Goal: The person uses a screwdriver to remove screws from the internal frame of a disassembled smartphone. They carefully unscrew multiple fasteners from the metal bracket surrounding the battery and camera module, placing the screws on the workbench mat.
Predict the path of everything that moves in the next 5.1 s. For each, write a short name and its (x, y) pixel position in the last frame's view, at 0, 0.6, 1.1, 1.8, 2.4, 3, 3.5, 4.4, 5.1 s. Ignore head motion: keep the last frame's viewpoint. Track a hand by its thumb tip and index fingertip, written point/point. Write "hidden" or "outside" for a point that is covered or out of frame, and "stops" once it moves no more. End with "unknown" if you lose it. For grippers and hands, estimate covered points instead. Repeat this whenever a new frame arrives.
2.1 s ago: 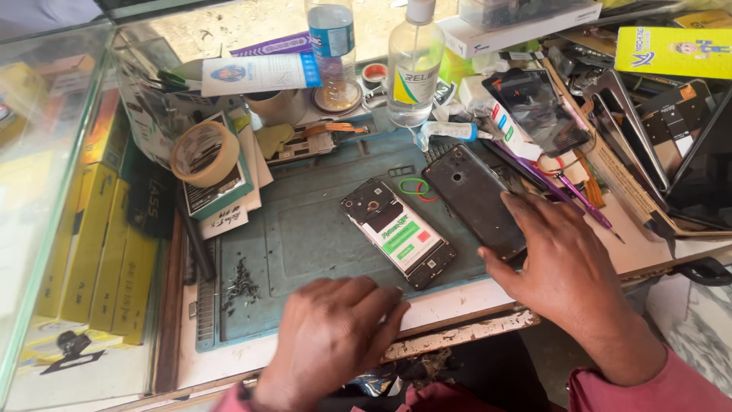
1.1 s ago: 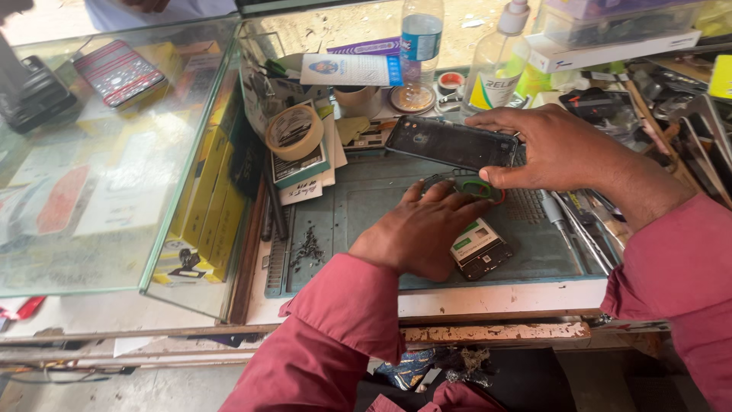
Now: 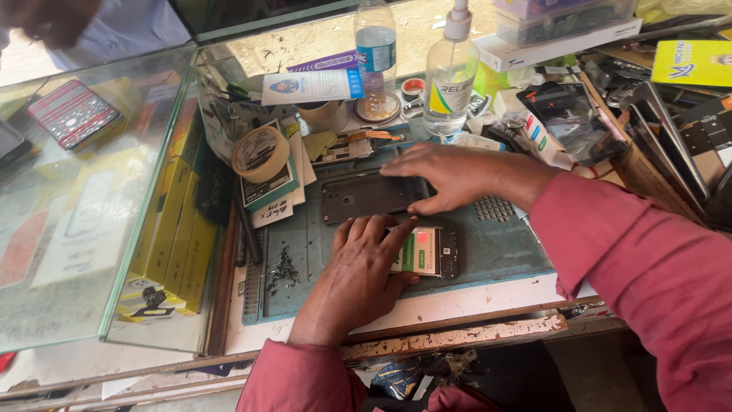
black phone back cover: (374, 195) (381, 181) stops
opened smartphone with exposed battery: (400, 251) (410, 245) (417, 244) (413, 244) (408, 244) (405, 243) (409, 243) stops
gray precision screwdriver: (526, 219) (526, 219) (526, 219) (512, 199) (531, 168) (405, 151) (412, 156) (457, 180) (455, 178)
left hand: (415, 280)/(413, 218) (429, 275)/(414, 211) (424, 253)/(386, 207) (415, 283)/(386, 214) (388, 262)/(352, 211) (349, 269)/(338, 230) (356, 276)/(345, 235) (383, 283)/(355, 231) (386, 283)/(354, 232)
right hand: (411, 213)/(381, 169) (438, 181)/(436, 175) (463, 182)/(464, 173) (516, 232)/(542, 223) (538, 190)/(531, 182) (414, 182)/(404, 141) (422, 182)/(416, 122) (464, 208)/(458, 159) (456, 206)/(454, 161)

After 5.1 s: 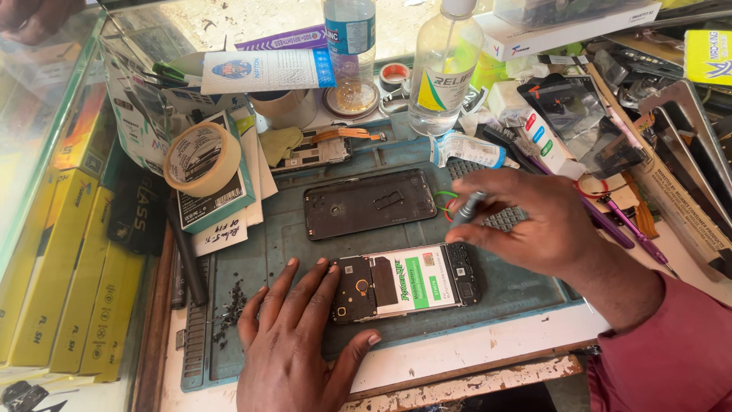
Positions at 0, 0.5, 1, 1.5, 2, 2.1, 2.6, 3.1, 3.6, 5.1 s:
gray precision screwdriver: (465, 212) (470, 211) (464, 209) (464, 208) (462, 215) (463, 208) (461, 211) (462, 210) (463, 207) (455, 167)
left hand: (375, 335)/(331, 266) (378, 335)/(330, 254) (368, 330)/(332, 253) (364, 325)/(333, 253) (363, 325)/(331, 255) (364, 325)/(332, 255) (362, 324)/(332, 254) (364, 324)/(332, 252) (364, 324)/(334, 253) (365, 331)/(334, 257)
right hand: (459, 237)/(460, 184) (450, 232)/(441, 178) (453, 235)/(442, 179) (462, 222)/(438, 173) (481, 217)/(433, 180) (457, 228)/(436, 175) (471, 223)/(435, 172) (476, 219)/(437, 174) (456, 222)/(433, 173) (443, 172)/(447, 164)

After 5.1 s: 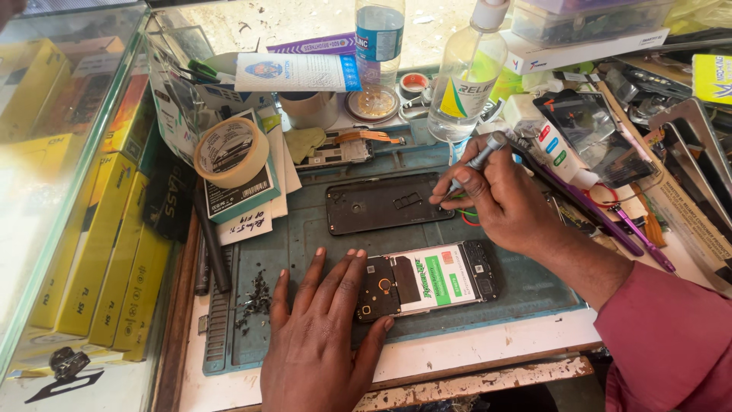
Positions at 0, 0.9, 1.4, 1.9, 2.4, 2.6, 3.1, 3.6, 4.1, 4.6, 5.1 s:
gray precision screwdriver: (472, 168) (501, 207) (499, 210) (498, 216) (493, 216) (501, 210) (499, 206) (498, 205) (495, 212) stops
right hand: (461, 172)/(465, 165) (490, 225)/(487, 175) (486, 230)/(482, 182) (482, 239)/(482, 189) (482, 240)/(475, 185) (491, 230)/(477, 182) (484, 231)/(476, 178) (489, 222)/(477, 178) (499, 225)/(478, 180) (516, 216)/(474, 187) (497, 231)/(473, 182)

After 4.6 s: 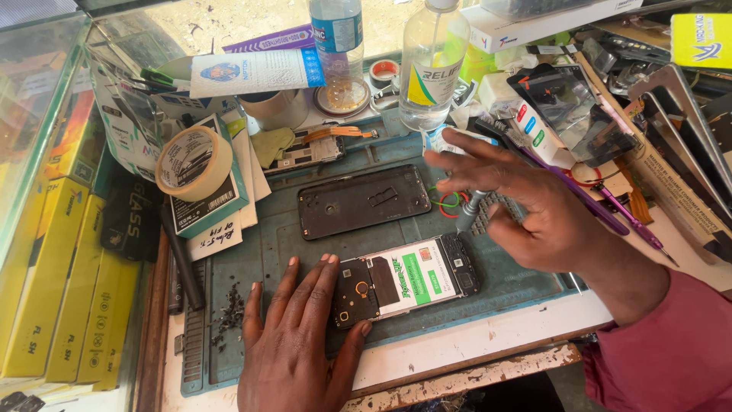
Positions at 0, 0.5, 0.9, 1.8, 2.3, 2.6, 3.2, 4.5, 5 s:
gray precision screwdriver: (469, 211) (469, 210) (470, 208) (468, 204) (469, 176) (433, 168) (427, 147) (496, 232) (494, 236)
right hand: (492, 211)/(442, 186) (473, 229)/(439, 182) (483, 215)/(444, 185) (464, 227)/(442, 159) (456, 198)/(456, 185) (428, 185)/(427, 169) (414, 157)/(418, 151) (486, 250)/(487, 196) (483, 257)/(490, 201)

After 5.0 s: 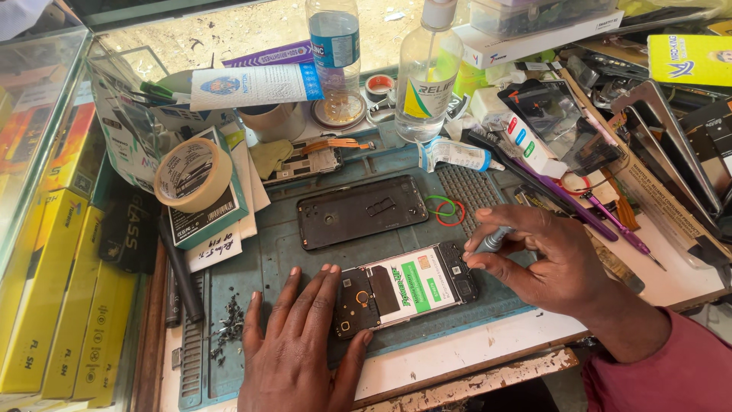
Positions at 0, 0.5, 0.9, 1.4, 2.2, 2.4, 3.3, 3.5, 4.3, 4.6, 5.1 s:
gray precision screwdriver: (488, 243) (485, 247) (491, 245) (491, 242) (485, 244) (487, 241) (486, 240) (488, 241) (483, 247) (491, 230) (452, 151)
right hand: (478, 263)/(484, 208) (470, 266)/(476, 216) (477, 262)/(481, 228) (480, 256)/(478, 213) (487, 247)/(475, 206) (480, 254)/(476, 208) (482, 252)/(476, 203) (488, 256)/(479, 207) (479, 274)/(480, 207) (488, 255)/(498, 168) (450, 166)/(444, 150)

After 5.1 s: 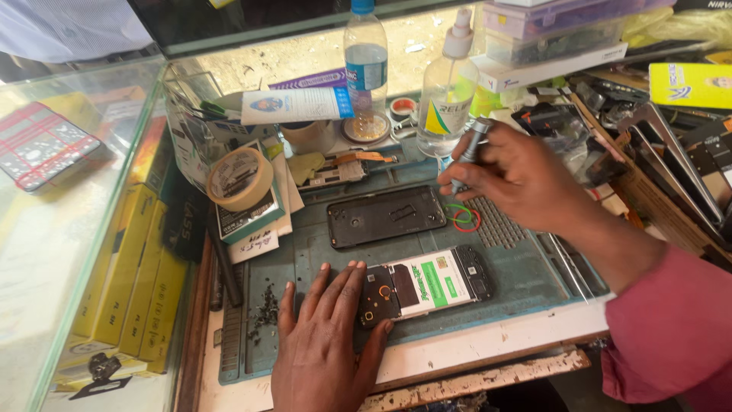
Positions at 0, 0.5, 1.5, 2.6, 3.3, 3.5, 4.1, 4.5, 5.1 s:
gray precision screwdriver: (465, 158) (438, 163) (485, 240) (486, 249) (488, 241) stops
right hand: (464, 171)/(459, 157) (429, 166)/(435, 162) (478, 260)/(478, 205) (479, 254)/(478, 230) (479, 261)/(470, 212) (481, 261)/(470, 207) (504, 252)/(468, 207) (487, 253)/(474, 203) (497, 253)/(475, 207)

